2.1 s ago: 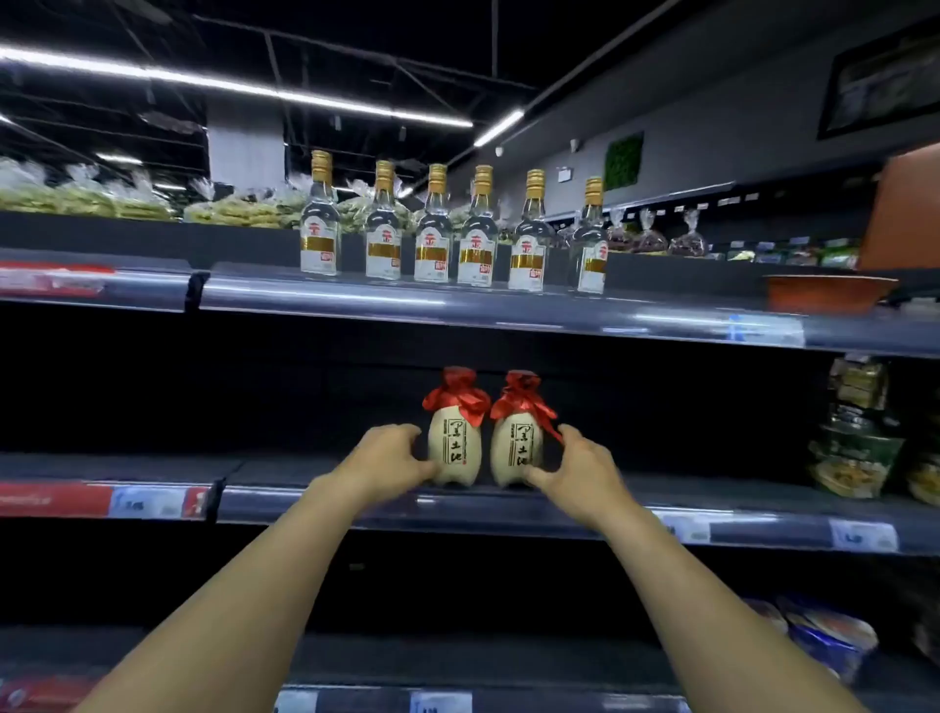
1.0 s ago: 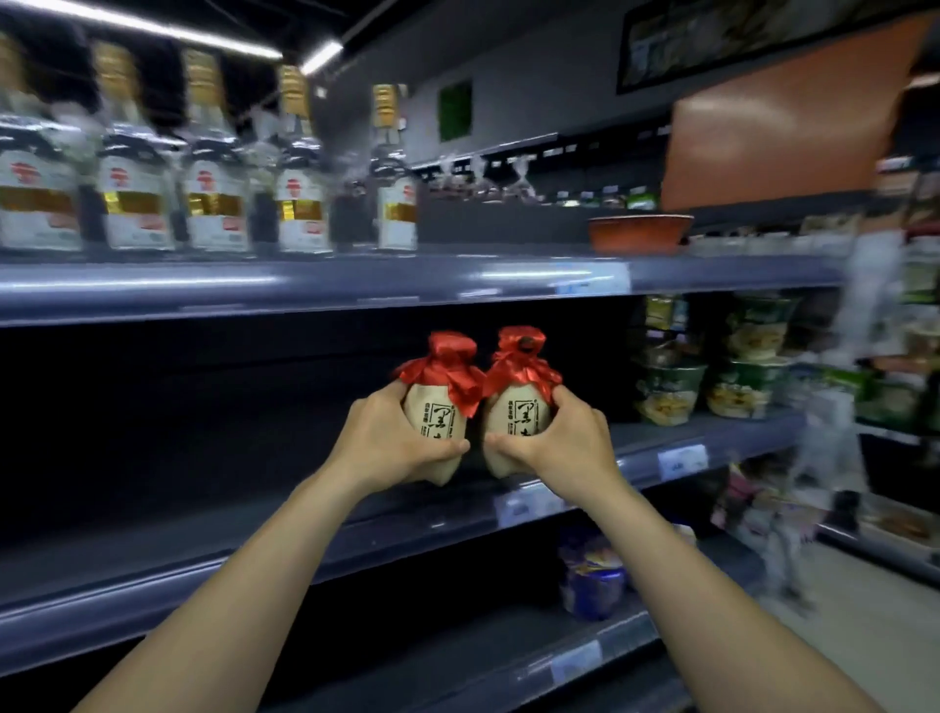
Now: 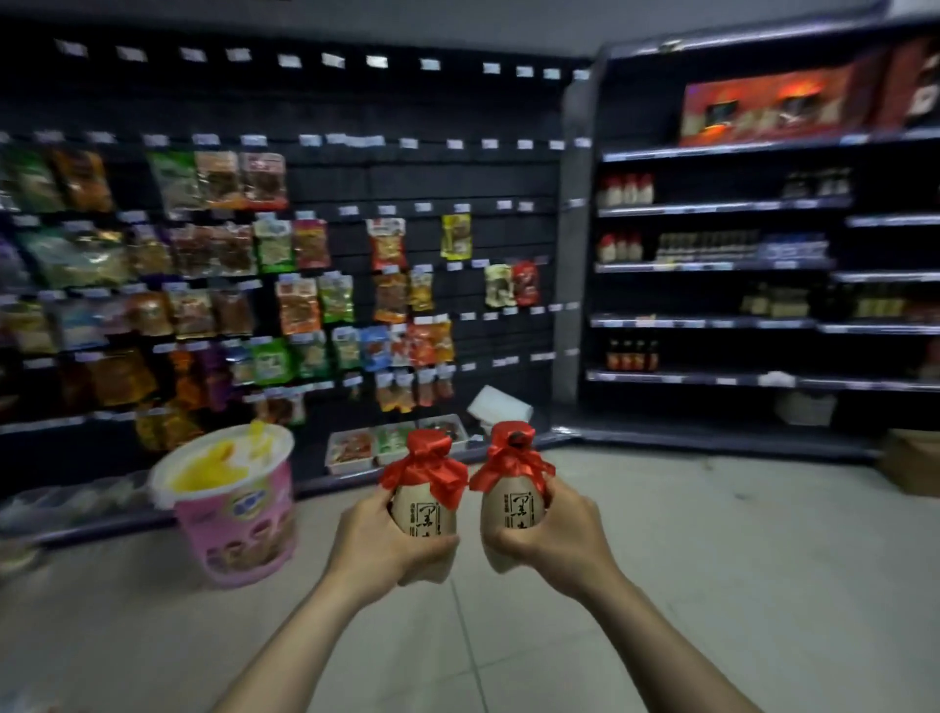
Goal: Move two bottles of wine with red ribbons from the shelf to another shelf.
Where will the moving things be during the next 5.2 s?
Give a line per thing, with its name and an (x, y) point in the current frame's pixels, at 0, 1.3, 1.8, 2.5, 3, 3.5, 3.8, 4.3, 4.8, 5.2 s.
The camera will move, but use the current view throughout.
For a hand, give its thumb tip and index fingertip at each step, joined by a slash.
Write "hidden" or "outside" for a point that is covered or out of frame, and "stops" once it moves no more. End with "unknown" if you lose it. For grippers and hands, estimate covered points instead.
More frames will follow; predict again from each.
cream wine bottle with red ribbon: (425, 506) (656, 302) (660, 278) (646, 258) (631, 240) (628, 247) stops
cream wine bottle with red ribbon: (513, 497) (692, 304) (687, 280) (664, 257) (646, 240) (641, 248) stops
left hand: (458, 547)/(427, 510) (669, 311)/(654, 307) (671, 284)/(658, 281) (655, 263)/(643, 260) (639, 244)/(629, 240) (635, 252)/(627, 248) (632, 250)/(620, 242) (627, 255)/(604, 245) (623, 256)/(603, 247) (630, 276)/(620, 272)
right hand: (491, 540)/(515, 505) (682, 315)/(693, 312) (678, 289)/(687, 286) (658, 263)/(664, 261) (640, 245)/(647, 243) (635, 253)/(643, 251) (637, 256)/(643, 250) (634, 256)/(640, 252) (639, 256)/(646, 248) (638, 276)/(636, 273)

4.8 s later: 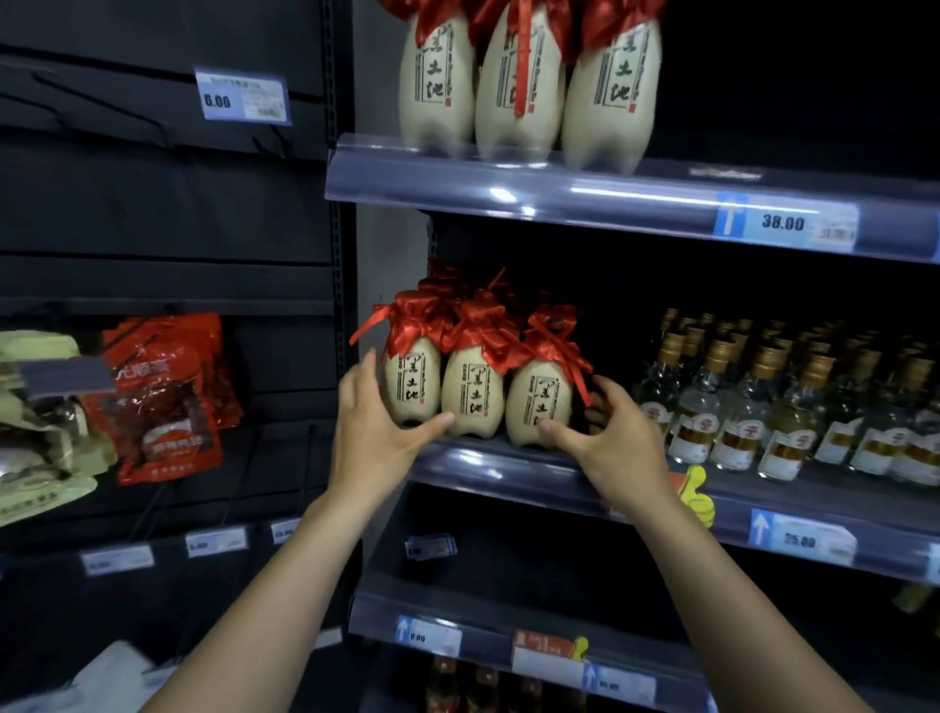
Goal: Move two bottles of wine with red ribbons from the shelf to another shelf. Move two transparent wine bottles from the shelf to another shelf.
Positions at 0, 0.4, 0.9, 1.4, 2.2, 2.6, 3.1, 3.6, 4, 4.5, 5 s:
left hand: (454, 419)/(374, 349) (433, 618)/(392, 554) unknown
right hand: (537, 427)/(585, 379) (491, 598)/(491, 566) unknown

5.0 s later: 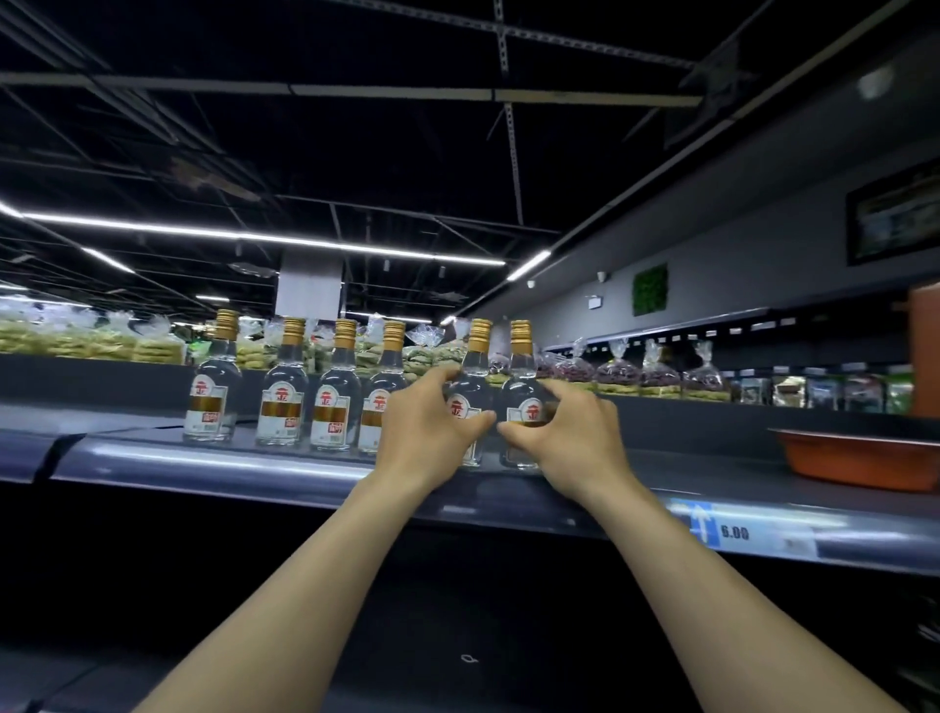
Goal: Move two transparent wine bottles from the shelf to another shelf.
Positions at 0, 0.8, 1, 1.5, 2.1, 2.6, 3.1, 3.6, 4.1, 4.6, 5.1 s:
clear wine bottle with gold cap: (470, 403) outside hidden hidden hidden hidden hidden hidden hidden hidden hidden

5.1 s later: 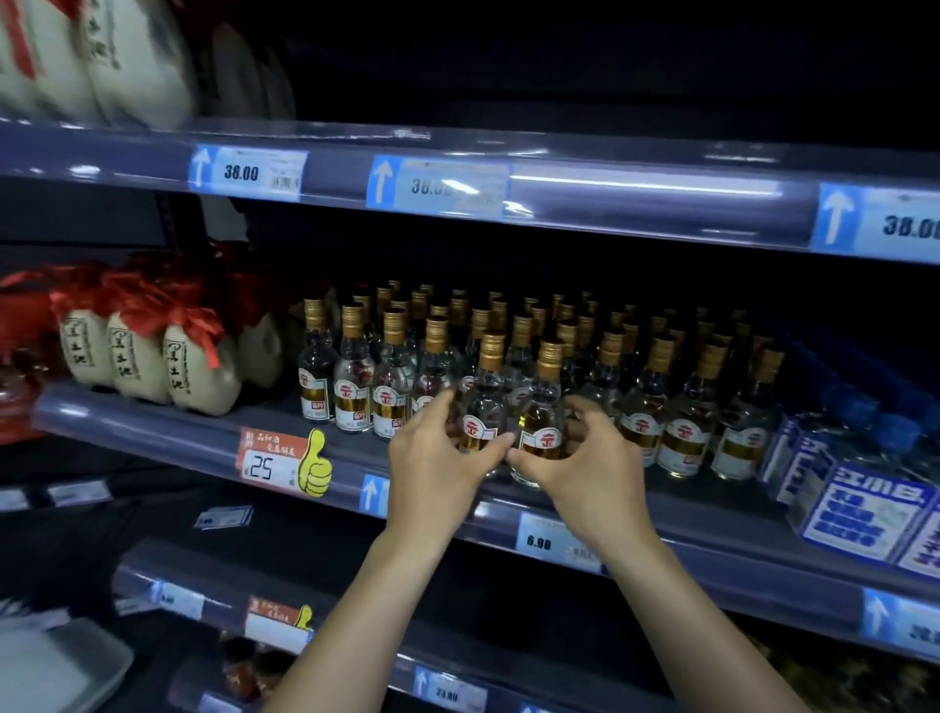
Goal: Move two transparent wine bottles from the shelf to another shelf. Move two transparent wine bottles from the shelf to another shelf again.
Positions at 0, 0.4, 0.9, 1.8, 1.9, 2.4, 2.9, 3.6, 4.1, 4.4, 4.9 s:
clear wine bottle with gold cap: (483, 413) (475, 405) (467, 403) (484, 458) (484, 458) hidden hidden hidden hidden hidden hidden
clear wine bottle with gold cap: (540, 423) (524, 417) (516, 415) (541, 464) (541, 464) hidden hidden hidden hidden hidden hidden
left hand: (510, 431)/(458, 386) (491, 442)/(455, 426) (492, 443)/(450, 421) outside outside unknown
right hand: (506, 451)/(555, 399) (507, 454)/(528, 414) (497, 447)/(532, 405) outside outside unknown

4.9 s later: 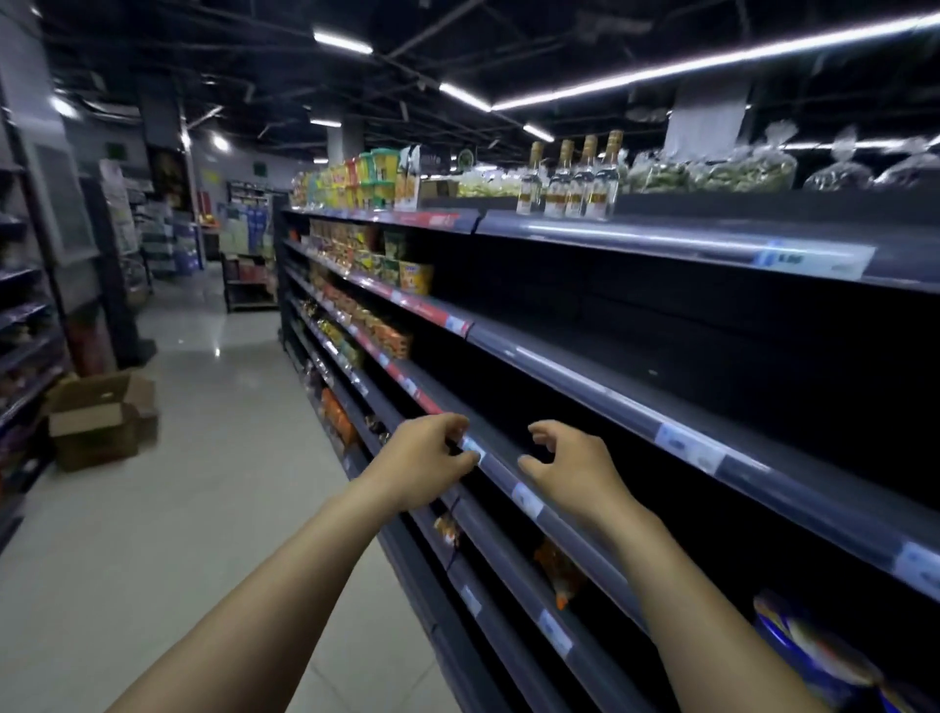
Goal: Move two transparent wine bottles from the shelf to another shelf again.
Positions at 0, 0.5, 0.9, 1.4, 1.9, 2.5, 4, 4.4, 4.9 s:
clear wine bottle with gold cap: (582, 182) (582, 182) (582, 182) (587, 188) (603, 173) (825, 285) hidden hidden hidden
clear wine bottle with gold cap: (605, 182) (605, 182) (605, 182) (609, 187) (632, 163) outside hidden hidden hidden
left hand: (478, 452)/(465, 420) (515, 263)/(513, 246) (564, 200)/(559, 181) (589, 196)/(580, 189) (605, 180)/(597, 177) (845, 315)/(815, 296) unknown
right hand: (518, 459)/(528, 428) (540, 262)/(558, 244) (592, 200)/(613, 179) (583, 199)/(612, 191) (609, 178)/(631, 165) (876, 341)/(939, 328) unknown

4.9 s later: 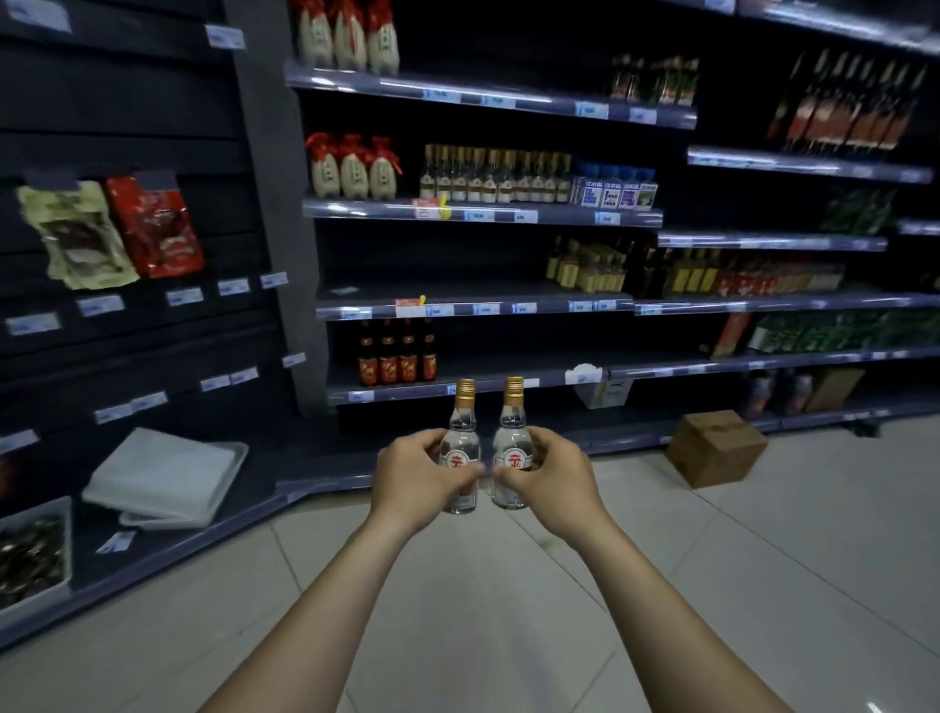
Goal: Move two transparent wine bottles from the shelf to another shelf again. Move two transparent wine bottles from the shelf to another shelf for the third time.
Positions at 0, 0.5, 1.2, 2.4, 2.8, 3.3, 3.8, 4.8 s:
clear wine bottle with gold cap: (460, 454) (527, 308) (540, 218) (529, 184) (523, 183) (525, 181) (525, 181) hidden
clear wine bottle with gold cap: (513, 451) (553, 316) (558, 226) (541, 188) (536, 184) (536, 184) (536, 184) hidden
left hand: (489, 469)/(467, 444) (542, 321)/(539, 299) (549, 225)/(545, 216) (535, 191)/(514, 181) (526, 195)/(513, 189) (528, 195)/(517, 187) (512, 265)/(500, 258) outside
right hand: (493, 472)/(502, 448) (541, 330)/(549, 315) (548, 239)/(554, 225) (536, 198)/(540, 182) (530, 198)/(537, 185) (537, 196)/(540, 182) (521, 258)/(515, 249) outside

